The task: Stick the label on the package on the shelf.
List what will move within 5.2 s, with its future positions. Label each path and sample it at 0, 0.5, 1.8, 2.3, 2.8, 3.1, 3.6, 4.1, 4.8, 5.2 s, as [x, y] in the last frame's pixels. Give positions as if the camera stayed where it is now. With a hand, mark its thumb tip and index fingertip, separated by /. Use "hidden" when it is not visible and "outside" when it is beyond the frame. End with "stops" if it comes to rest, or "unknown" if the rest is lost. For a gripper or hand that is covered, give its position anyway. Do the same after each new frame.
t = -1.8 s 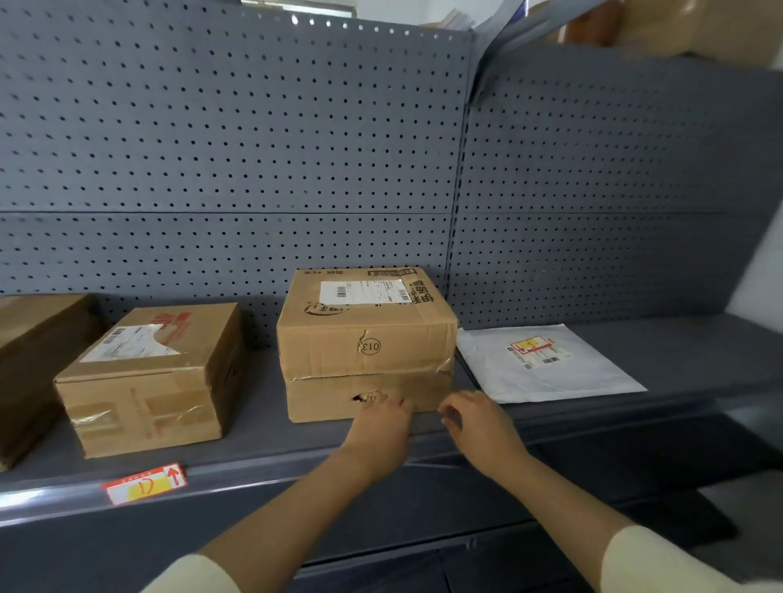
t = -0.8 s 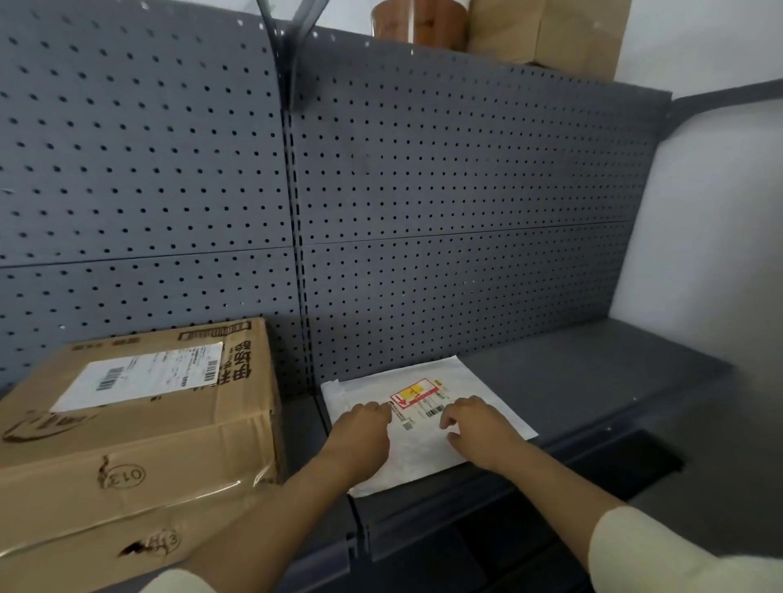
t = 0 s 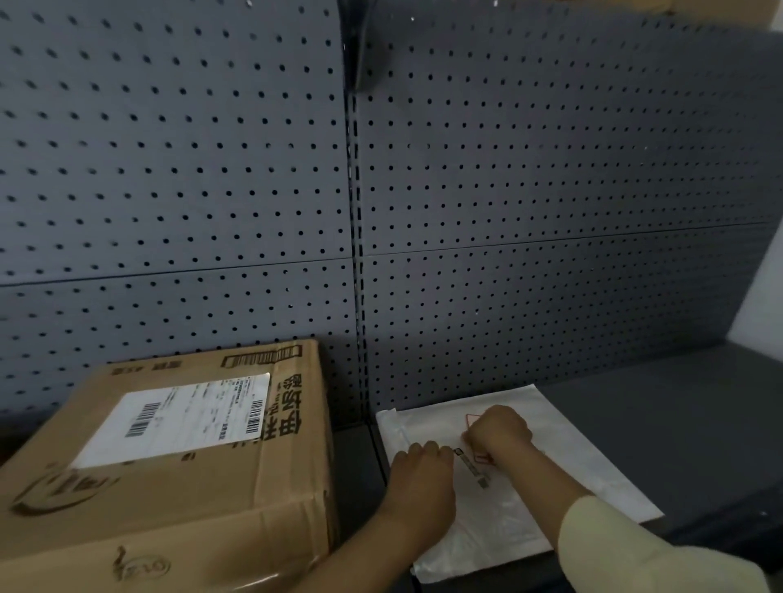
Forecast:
red and yellow label F: [476, 438] [481, 429] [540, 579] [545, 578] outside outside outside outside outside outside
left hand: [435, 471]/[442, 457] [442, 478]/[453, 463] outside/[511, 574] outside/[498, 588] outside outside outside outside outside/[561, 577] outside/[555, 580]
right hand: [467, 432]/[487, 434] [482, 431]/[489, 446] [573, 569]/[545, 557] [572, 563]/[550, 552] [566, 588]/[538, 576] [576, 588]/[551, 573] [585, 590]/[559, 568] outside/[596, 579] outside/[587, 579] outside/[587, 581]

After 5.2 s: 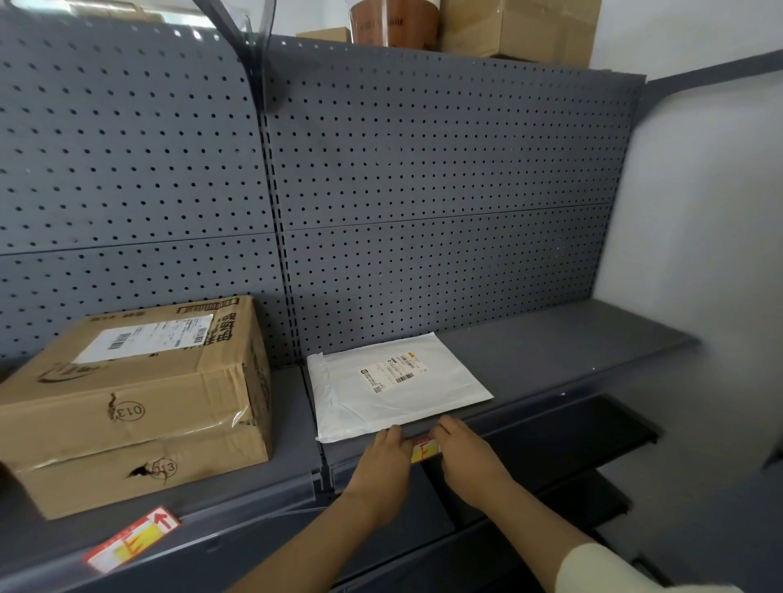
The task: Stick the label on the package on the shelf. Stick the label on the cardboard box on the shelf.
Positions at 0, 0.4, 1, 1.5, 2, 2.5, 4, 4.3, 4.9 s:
red and yellow label E: [132, 540] [132, 540] [117, 545] [142, 539] [158, 534] [181, 534] [220, 517] stops
left hand: [395, 460]/[412, 434] [392, 469]/[407, 435] [168, 545]/[185, 502] outside/[95, 537] [79, 581]/[110, 523] [104, 575]/[134, 526] outside outside outside
right hand: [448, 453]/[431, 430] [443, 460]/[425, 434] [244, 531]/[215, 511] [165, 542]/[133, 511] [177, 520]/[156, 507] [191, 535]/[168, 519] outside outside outside

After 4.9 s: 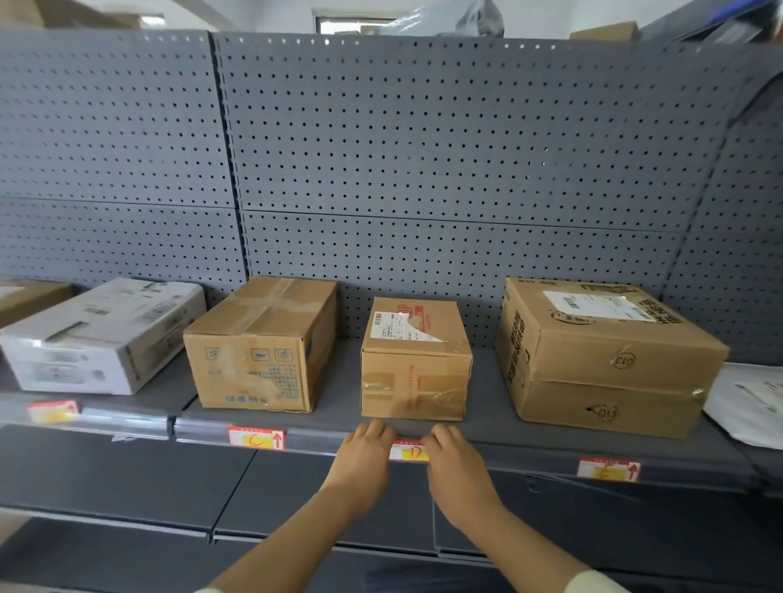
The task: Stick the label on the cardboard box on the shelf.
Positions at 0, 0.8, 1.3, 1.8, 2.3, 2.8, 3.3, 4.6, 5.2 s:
left hand: [379, 450]/[394, 429] [371, 461]/[389, 426] [316, 497]/[325, 471] [237, 453]/[251, 411] [214, 484]/[240, 435] [210, 454]/[244, 413] [136, 456]/[166, 429] [18, 413]/[43, 397] [12, 421]/[46, 399]
right hand: [435, 458]/[420, 435] [429, 464]/[413, 431] [386, 495]/[376, 473] [283, 461]/[269, 424] [259, 452]/[256, 416] [261, 451]/[252, 418] [206, 462]/[196, 440] [59, 423]/[56, 405] [52, 423]/[52, 407]

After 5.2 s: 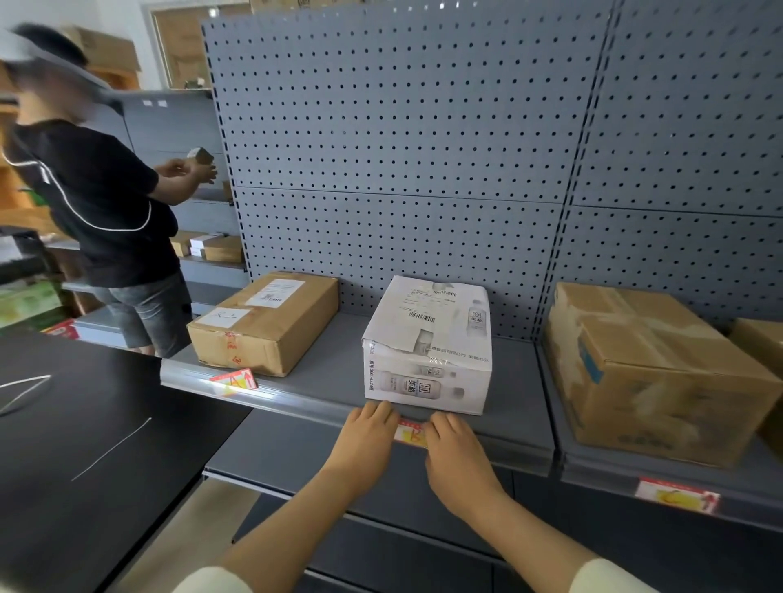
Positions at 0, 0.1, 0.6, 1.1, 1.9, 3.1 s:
left hand: [380, 435]/[398, 412] [379, 436]/[399, 412] [315, 446]/[337, 415] [206, 403]/[221, 374] [210, 383]/[230, 366] [207, 380]/[225, 367]
right hand: [434, 446]/[418, 425] [437, 448]/[420, 427] [378, 517]/[371, 478] [247, 404]/[237, 375] [247, 377]/[240, 367] [244, 391]/[235, 379]

